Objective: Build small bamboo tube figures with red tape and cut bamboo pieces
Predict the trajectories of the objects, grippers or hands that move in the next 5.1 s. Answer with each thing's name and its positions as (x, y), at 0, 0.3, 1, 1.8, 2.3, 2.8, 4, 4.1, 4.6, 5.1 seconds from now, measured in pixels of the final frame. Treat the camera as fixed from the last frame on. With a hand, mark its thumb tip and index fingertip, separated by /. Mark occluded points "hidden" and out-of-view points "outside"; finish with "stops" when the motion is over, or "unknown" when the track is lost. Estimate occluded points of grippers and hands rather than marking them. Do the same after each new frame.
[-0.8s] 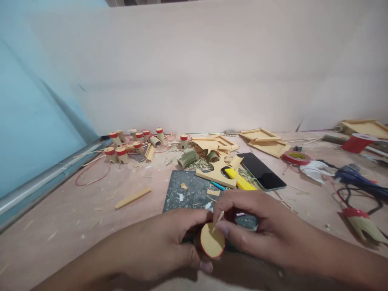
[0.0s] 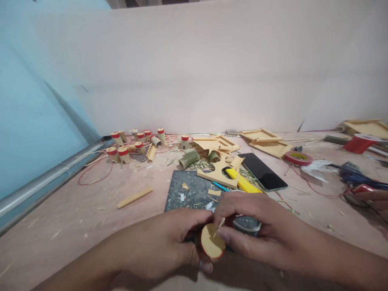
bamboo tube figure with red tape: (212, 242) (211, 239) (188, 199) (174, 189) (172, 193) (181, 196) (215, 229) stops
thin bamboo stick: (218, 227) (218, 228) (217, 195) (203, 181) (203, 186) (211, 187) (220, 215) stops
small scissors: (219, 213) (219, 213) (219, 213) (216, 200) hidden hidden hidden hidden hidden hidden
left hand: (213, 273)/(219, 257) (213, 269)/(218, 258) (214, 202)/(207, 206) (202, 187)/(193, 195) (203, 192)/(193, 202) (212, 201)/(202, 206) (260, 265)/(252, 208) (261, 267)/(253, 210) (260, 268)/(255, 214) (259, 263)/(255, 209)
right hand: (220, 232)/(224, 244) (217, 233)/(220, 242) (207, 200)/(213, 206) (217, 206)/(217, 209) unknown

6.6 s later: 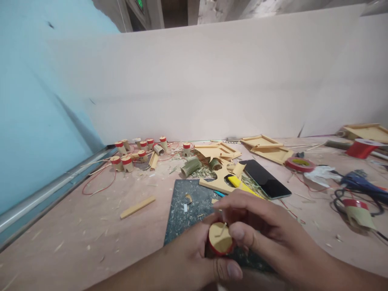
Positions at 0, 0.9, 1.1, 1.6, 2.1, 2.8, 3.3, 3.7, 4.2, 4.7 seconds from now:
bamboo tube figure with red tape: (221, 240) (219, 243) (220, 244) (220, 243) (221, 242) (216, 243) (219, 243) (212, 230) (197, 219) (191, 209)
thin bamboo stick: (224, 221) hidden hidden hidden hidden hidden hidden (238, 194) (218, 195) (214, 201)
left hand: (268, 283)/(263, 227) (261, 277)/(253, 230) (259, 276)/(255, 238) (251, 269)/(247, 247) (252, 268)/(246, 250) (253, 264)/(255, 240) (256, 270)/(248, 249) (237, 238)/(225, 234) (188, 177)/(208, 201) (180, 175)/(201, 187)
right hand: (220, 225)/(211, 221) (222, 236)/(219, 256) (222, 238)/(219, 257) (232, 232)/(228, 255) (232, 230)/(226, 248) (222, 241)/(218, 261) (231, 237)/(227, 259) (235, 176)/(238, 190) (217, 196)/(222, 198) (220, 206)/(215, 208)

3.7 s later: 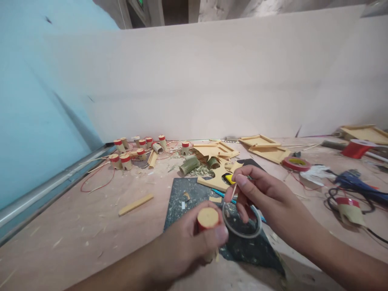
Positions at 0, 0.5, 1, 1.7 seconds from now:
bamboo tube figure with red tape: (208, 226) (194, 216) (188, 206) (201, 221)
thin bamboo stick: (234, 192) (215, 193) (212, 199) hidden
left hand: (232, 233)/(221, 230) (186, 175)/(206, 199) (179, 174)/(199, 185) (224, 216)/(214, 209)
right hand: (231, 174)/(234, 188) (214, 194)/(219, 196) (217, 204)/(212, 206) (215, 201)/(215, 206)

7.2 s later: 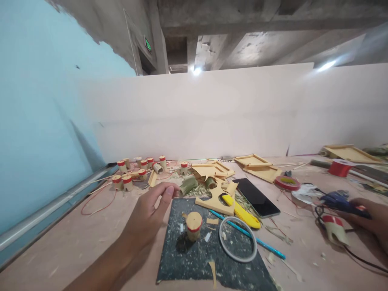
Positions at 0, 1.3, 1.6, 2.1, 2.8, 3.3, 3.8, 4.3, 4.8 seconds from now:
bamboo tube figure with red tape: (194, 226) (197, 226) (200, 223) (201, 224) (192, 211) (191, 212) (192, 214) (194, 214) (194, 218)
blue hot glue gun: (343, 202) (324, 195) stops
left hand: (174, 183)/(178, 190) (204, 223)/(198, 205) (199, 206)/(197, 198) (195, 206)/(199, 202) (197, 211)/(195, 198) (195, 211)/(194, 197) (200, 224)/(198, 200) (200, 221)/(198, 201) (198, 225)/(200, 203)
right hand: (337, 197)/(345, 208) (207, 244)/(199, 224) (205, 246)/(197, 207) (208, 243)/(200, 203) (213, 233)/(202, 208) (212, 244)/(196, 223) (211, 245)/(198, 243) (212, 249)/(199, 253) (213, 253)/(202, 260)

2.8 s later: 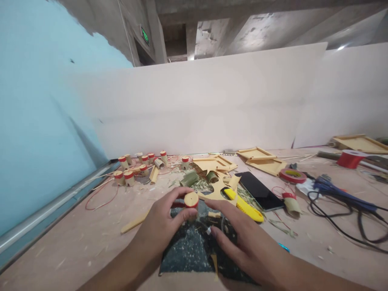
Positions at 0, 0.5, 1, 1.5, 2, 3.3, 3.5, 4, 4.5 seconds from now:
bamboo tube figure with red tape: (192, 207) (192, 207) (192, 210) (194, 209) (194, 214) (202, 236) (201, 237) (156, 183) (155, 185)
left hand: (198, 207)/(195, 193) (196, 206)/(194, 192) (201, 219)/(199, 195) (201, 216)/(198, 196) (199, 220)/(201, 198) (207, 219)/(209, 214) (206, 218)/(208, 212) (165, 180)/(164, 173) (161, 181)/(157, 175)
right hand: (214, 229)/(203, 203) (213, 239)/(196, 218) (212, 240)/(199, 238) (213, 244)/(200, 248) (214, 248)/(203, 254) (210, 268)/(198, 208) (209, 267)/(198, 206) (225, 206)/(216, 190) unknown

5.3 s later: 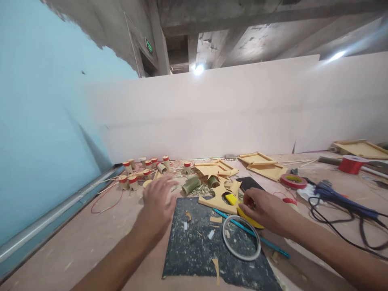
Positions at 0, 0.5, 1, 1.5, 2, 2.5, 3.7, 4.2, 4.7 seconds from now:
yellow utility knife: (241, 209) (241, 206) (255, 200) (244, 188) (238, 195) (234, 199) (234, 200) (236, 199) (233, 203)
green bamboo tube: (191, 185) (191, 185) (188, 174) (183, 186) (190, 190) (217, 227) (210, 219) (215, 225) (210, 215)
left hand: (173, 193)/(177, 184) (185, 191)/(184, 184) (190, 183)/(188, 175) (183, 191)/(187, 180) (192, 187)/(186, 178) (228, 237)/(220, 217) (213, 223)/(220, 209) (220, 229)/(222, 209) (217, 217)/(215, 200)
right hand: (241, 204)/(246, 209) (237, 210)/(238, 205) (249, 203)/(249, 207) (242, 181)/(257, 200) (242, 183)/(242, 204) (224, 222)/(230, 219) (225, 211)/(231, 221) (224, 217)/(227, 217) (227, 228)/(235, 233)

